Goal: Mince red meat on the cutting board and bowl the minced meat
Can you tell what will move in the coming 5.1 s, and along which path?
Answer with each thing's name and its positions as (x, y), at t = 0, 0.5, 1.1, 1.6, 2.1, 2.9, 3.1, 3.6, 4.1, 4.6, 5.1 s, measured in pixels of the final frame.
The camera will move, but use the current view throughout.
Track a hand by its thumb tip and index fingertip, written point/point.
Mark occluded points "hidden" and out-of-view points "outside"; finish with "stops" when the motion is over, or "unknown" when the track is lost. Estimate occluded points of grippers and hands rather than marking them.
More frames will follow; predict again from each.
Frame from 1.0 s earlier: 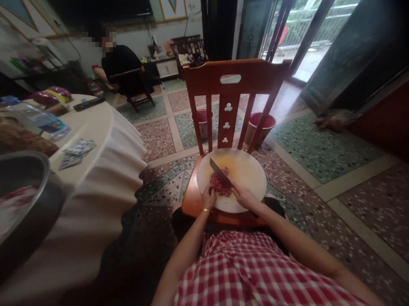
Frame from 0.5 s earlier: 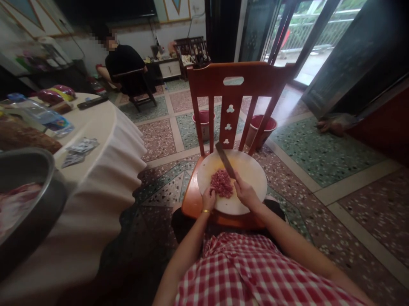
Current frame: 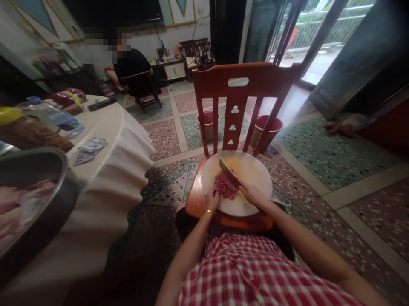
steel cleaver with black handle: (230, 173) (229, 173) (228, 175) (232, 177) (234, 178) (235, 171) (231, 164) (224, 180) (228, 166) (247, 172) (232, 170)
left hand: (216, 191)/(219, 190) (191, 175)/(193, 174) (198, 172)/(201, 172) (200, 167)/(202, 165) (197, 172)/(199, 170) (223, 186)/(226, 183) (212, 188)/(215, 185) (210, 192)/(214, 190) (212, 191)/(215, 189) (214, 190)/(217, 188) (214, 188)/(213, 183)
right hand: (238, 186)/(235, 176) (240, 188)/(237, 177) (239, 192)/(239, 182) (242, 195)/(242, 184) (244, 197)/(244, 186) (246, 190)/(247, 178) (240, 188)/(239, 176) (236, 192)/(231, 180) (239, 189)/(236, 177) (258, 184)/(254, 180) (242, 181)/(239, 183)

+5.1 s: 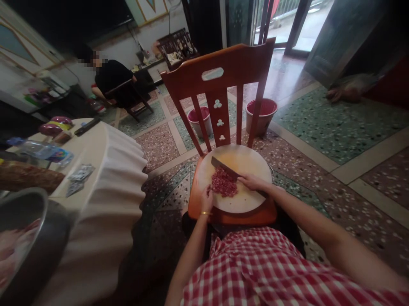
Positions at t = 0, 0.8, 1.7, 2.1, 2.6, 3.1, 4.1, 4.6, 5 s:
steel cleaver with black handle: (226, 169) (218, 176) (220, 189) (220, 189) (218, 191) (219, 178) (223, 179) (242, 165) (257, 160)
left hand: (211, 190)/(211, 185) (210, 193)/(211, 188) (207, 195)/(208, 190) (207, 196)/(209, 192) (206, 196)/(207, 192) (208, 197)/(210, 193) (224, 201)/(225, 201) (245, 203)/(250, 196) (251, 188)/(247, 187)
right hand: (237, 179)/(236, 181) (229, 190)/(223, 181) (233, 201)/(229, 196) (232, 206)/(228, 200) (233, 204)/(229, 197) (234, 197)/(229, 190) (237, 194)/(232, 191) (257, 179)/(260, 189) (270, 177)/(269, 185)

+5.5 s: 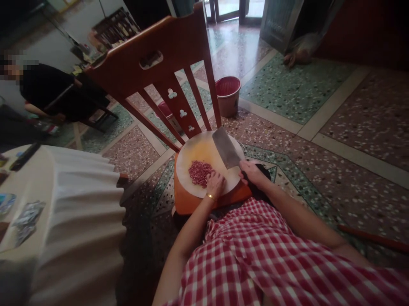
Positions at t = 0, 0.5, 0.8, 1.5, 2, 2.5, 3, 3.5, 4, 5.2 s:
steel cleaver with black handle: (227, 149) (233, 148) (207, 157) (210, 162) (214, 175) (216, 159) (208, 157) (209, 169) (200, 182) (223, 168)
pile of minced red meat: (200, 173) (200, 173) (204, 174) (205, 175) (204, 178) (207, 175) (208, 174) (202, 182) (197, 170) (200, 174)
left hand: (227, 180)/(225, 180) (220, 170)/(220, 171) (204, 179)/(204, 167) (201, 178)/(201, 165) (199, 174)/(204, 163) (200, 177)/(199, 163) (203, 176)/(201, 165) (186, 177)/(177, 165) (219, 177)/(215, 163) (195, 179)/(191, 170)
right hand: (240, 162)/(241, 169) (244, 160)/(244, 168) (215, 166)/(217, 172) (222, 166)/(225, 176) (226, 174)/(231, 184) (229, 167)/(231, 173) (217, 167)/(219, 173) (230, 177)/(224, 171) (224, 177)/(223, 179) (247, 174)/(245, 174)

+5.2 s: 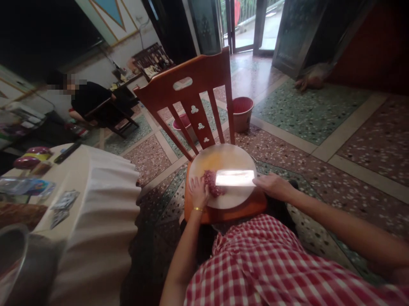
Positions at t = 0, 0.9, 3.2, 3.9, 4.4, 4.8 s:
steel cleaver with black handle: (236, 178) (233, 183) (205, 168) (217, 185) (220, 176) (229, 173)
left hand: (208, 187)/(204, 178) (210, 186)/(207, 178) (197, 198)/(197, 192) (197, 198)/(197, 191) (222, 194)/(219, 183) (212, 189)/(211, 182)
right hand: (260, 186)/(258, 186) (257, 187)/(252, 187) (217, 163)/(213, 163) (238, 188)/(232, 185) (230, 186)/(232, 188) (241, 184)/(243, 188)

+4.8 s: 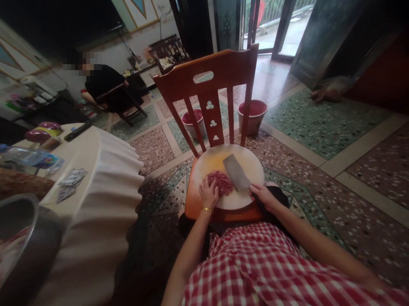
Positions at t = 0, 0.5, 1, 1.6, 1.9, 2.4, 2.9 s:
steel cleaver with black handle: (237, 173) (230, 190) (219, 185) (233, 196) (224, 183) (215, 177) (216, 184)
left hand: (217, 188)/(216, 180) (202, 194)/(203, 189) (198, 197)/(199, 191) (200, 198)/(201, 193) (200, 198)/(202, 192) (199, 197)/(200, 192) (202, 197)/(204, 191)
right hand: (248, 186)/(250, 190) (249, 199)/(242, 196) (235, 188)/(232, 184) (251, 190)/(251, 192) (238, 176)/(240, 177) (232, 182)/(231, 184) (231, 191)/(228, 190)

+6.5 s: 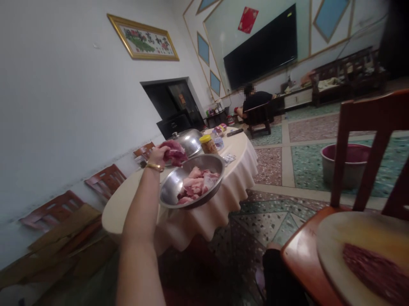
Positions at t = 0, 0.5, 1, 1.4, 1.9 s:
chunk of raw red meat: (174, 152) (395, 197) outside outside outside
left hand: (172, 149)/(172, 145) (384, 191)/(397, 185) outside outside outside

